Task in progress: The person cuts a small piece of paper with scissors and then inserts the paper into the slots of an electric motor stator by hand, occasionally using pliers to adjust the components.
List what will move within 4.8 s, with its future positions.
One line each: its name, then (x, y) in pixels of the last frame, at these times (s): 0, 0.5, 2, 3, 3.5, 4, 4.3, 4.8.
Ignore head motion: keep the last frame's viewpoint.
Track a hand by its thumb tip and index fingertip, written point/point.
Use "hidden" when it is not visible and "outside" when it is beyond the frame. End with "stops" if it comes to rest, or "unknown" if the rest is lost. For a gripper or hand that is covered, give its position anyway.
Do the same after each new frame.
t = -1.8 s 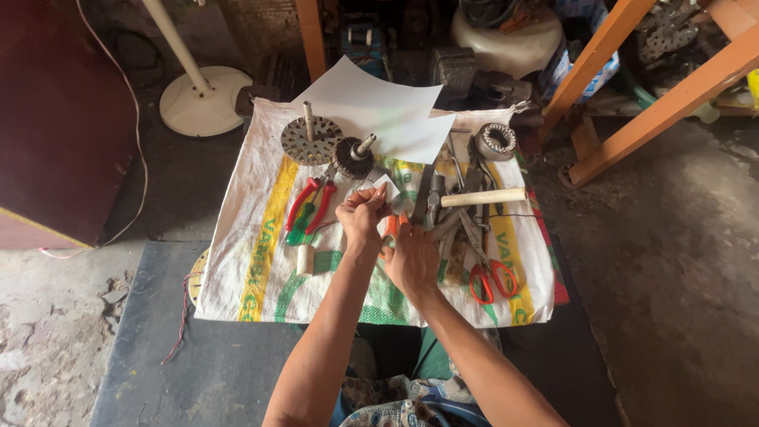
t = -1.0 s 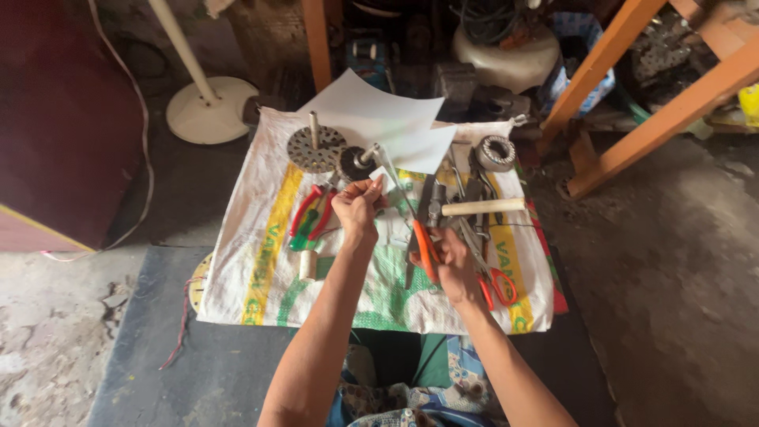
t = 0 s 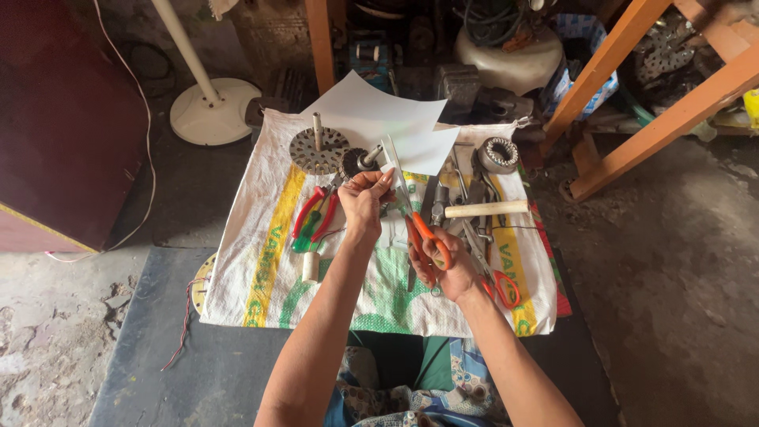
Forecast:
orange-handled scissors: (413, 215) (412, 213) (414, 216) (430, 216) (449, 215) (444, 188) (431, 190) (425, 185)
small white paper piece: (389, 172) (387, 170) (387, 174) (415, 177) (437, 179) (408, 195) (396, 209) (384, 226)
left hand: (390, 174)/(387, 177) (389, 172)/(387, 175) (386, 175)/(385, 179) (411, 176)/(408, 178) (438, 176)/(434, 180) (407, 206)/(409, 204) (397, 215)/(399, 216) (387, 219)/(386, 219)
right hand: (429, 241)/(414, 239) (428, 240)/(415, 238) (427, 243)/(417, 244) (430, 247)/(432, 246) (446, 248)/(448, 240) (427, 222)/(442, 205) (411, 223)/(427, 209) (413, 214)/(430, 196)

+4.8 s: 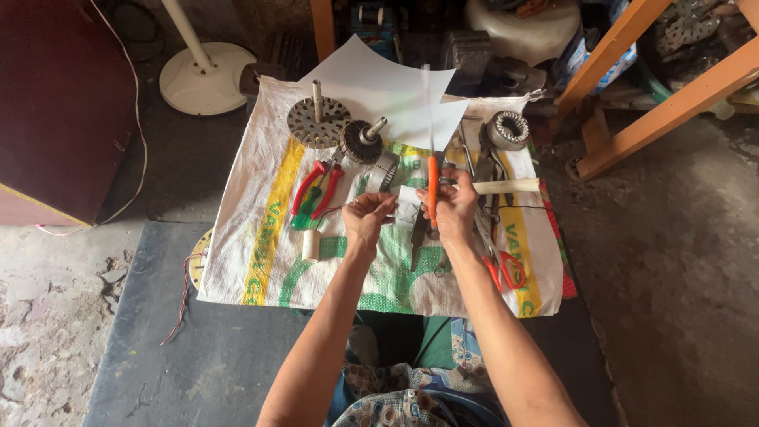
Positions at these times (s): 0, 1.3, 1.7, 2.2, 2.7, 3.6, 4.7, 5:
orange-handled scissors: (433, 161) (441, 191) (434, 202) (437, 199) (443, 199) (453, 194) (442, 189) (425, 186)
small white paper piece: (389, 204) (389, 168) (392, 166) (401, 167) (409, 166) (424, 154) (385, 194) (385, 207)
left hand: (393, 196)/(391, 197) (394, 172)/(395, 165) (392, 170)/(393, 170) (400, 170)/(402, 169) (406, 170)/(410, 168) (420, 157)/(422, 157) (387, 193)/(384, 196) (383, 207)/(379, 203)
right hand: (420, 192)/(438, 174) (441, 220)/(447, 202) (435, 235)/(445, 218) (447, 229)/(444, 209) (449, 232)/(449, 208) (457, 231)/(460, 209) (448, 213)/(458, 196) (423, 197)/(436, 188)

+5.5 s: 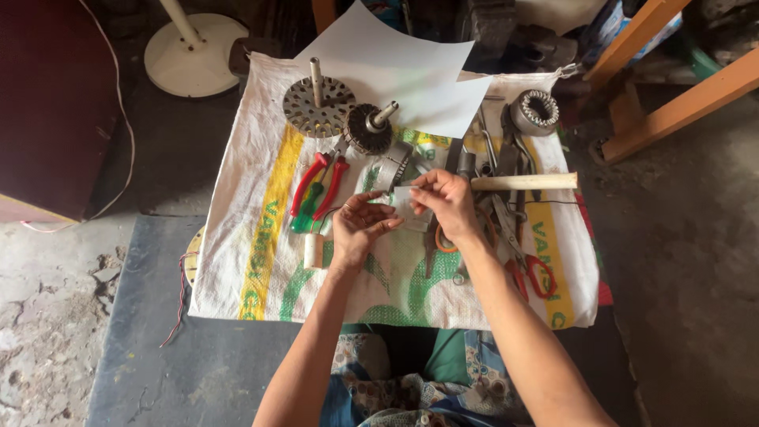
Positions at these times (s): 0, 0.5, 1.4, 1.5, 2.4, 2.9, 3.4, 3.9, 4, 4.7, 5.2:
small white paper piece: (400, 197) (393, 205) (393, 207) (392, 207) (391, 215) (393, 218) (395, 216) (397, 218) (397, 218) (400, 153) (399, 150)
left hand: (393, 221)/(383, 196) (391, 209)/(391, 212) (385, 204)/(390, 203) (385, 209)/(382, 195) (385, 211)/(385, 207) (387, 204)/(391, 211) (387, 206)/(391, 209) (390, 206)/(393, 210) (390, 206)/(392, 210) (396, 138)/(397, 140) (397, 136)/(398, 138)
right hand: (414, 192)/(415, 188) (399, 212)/(399, 207) (401, 209)/(388, 195) (396, 204)/(387, 195) (395, 213)/(393, 205) (396, 216)/(395, 215) (397, 213)/(397, 209) (398, 214)/(400, 211) (399, 213)/(400, 210) (412, 141)/(406, 143) (406, 136)/(403, 141)

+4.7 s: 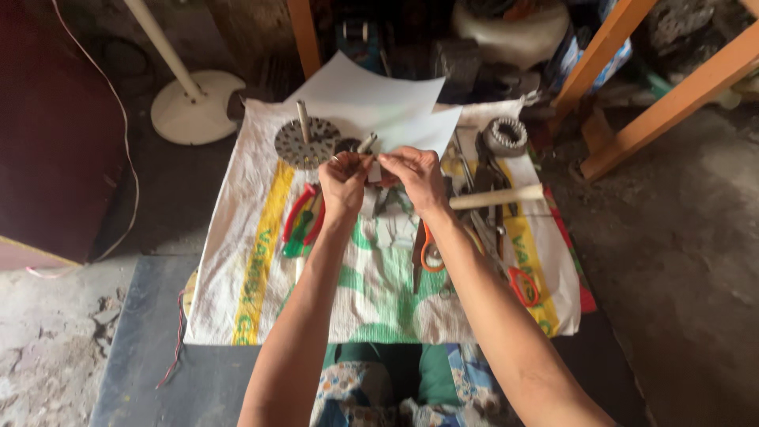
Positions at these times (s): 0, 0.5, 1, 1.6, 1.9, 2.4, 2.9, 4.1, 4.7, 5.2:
left hand: (371, 157)/(372, 159) (373, 156)/(375, 158) (374, 157)/(375, 161) (371, 157)/(371, 160) (371, 158)/(370, 160) (359, 153)/(360, 148) (365, 178)/(362, 170) (370, 177)/(368, 176) (367, 165)/(362, 176) (368, 167)/(360, 172)
right hand: (384, 158)/(379, 160) (380, 155)/(379, 160) (381, 157)/(383, 167) (384, 162)/(386, 167) (382, 164)/(381, 170) (385, 162)/(390, 171) (378, 180)/(383, 187) (383, 185)/(379, 180) (386, 192)/(375, 177) (427, 178)/(424, 168)

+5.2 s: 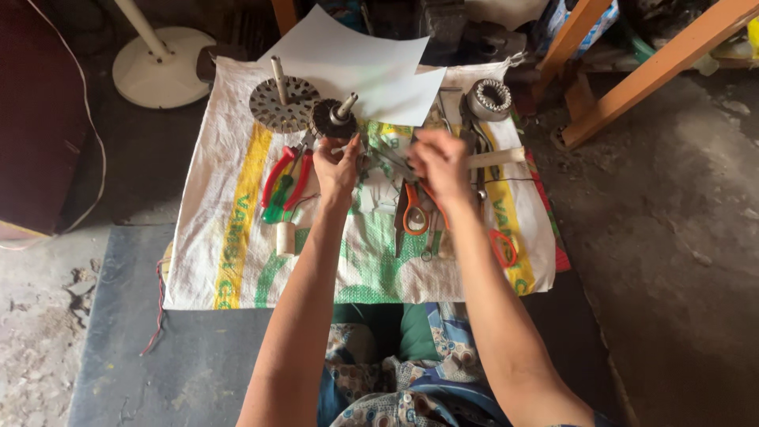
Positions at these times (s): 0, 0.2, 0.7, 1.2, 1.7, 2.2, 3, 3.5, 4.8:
orange-handled scissors: (414, 185) (411, 185) (387, 199) stops
small flat metal tool: hidden hidden hidden (423, 195) (379, 134) (367, 137) stops
left hand: (356, 138)/(348, 143) (355, 137)/(349, 142) (356, 137)/(352, 146) (356, 141)/(353, 143) (356, 134)/(354, 144) (344, 152)/(329, 133) (355, 172)/(364, 147) (355, 170)/(361, 145) (358, 176)/(364, 146)
right hand: (418, 149)/(415, 138) (437, 192)/(435, 174) (438, 201)/(418, 191) (430, 204)/(424, 199) (382, 137)/(382, 136) (359, 140)/(363, 134) (362, 138)/(365, 133) (361, 139)/(370, 136) (360, 135)/(373, 134)

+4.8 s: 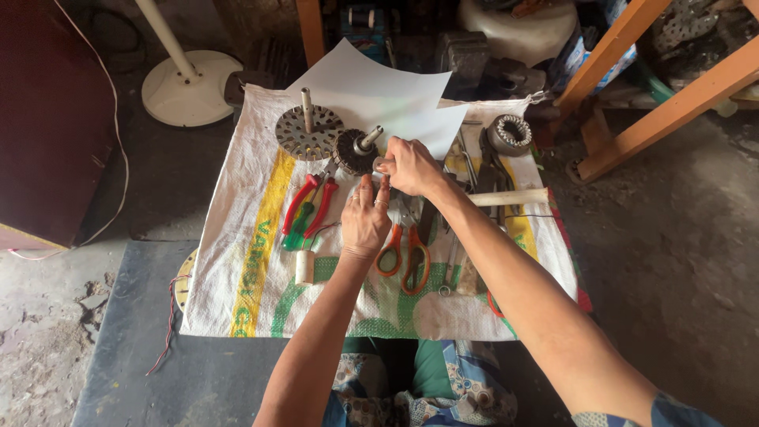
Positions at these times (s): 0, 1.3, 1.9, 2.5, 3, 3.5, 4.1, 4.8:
small white paper piece: (377, 180) (376, 181) (377, 181) (378, 180) (378, 182) (380, 178) (379, 195) (391, 187)
small flat metal tool: (381, 166) (379, 168) (379, 167) (380, 162) (391, 160) (395, 172) (390, 164) (385, 152)
left hand: (376, 204)/(383, 175) (378, 204)/(381, 176) (380, 202)/(381, 176) (380, 205)/(381, 177) (385, 200)/(386, 180) (381, 184)/(380, 174) (395, 206)/(384, 191) (310, 339)/(284, 308)
right hand: (380, 163)/(393, 162) (382, 164)/(392, 164) (379, 162)/(393, 163) (375, 158)/(391, 163) (388, 152)/(397, 161) (395, 170)/(399, 175) (384, 173)/(395, 166) (391, 185)/(393, 153)

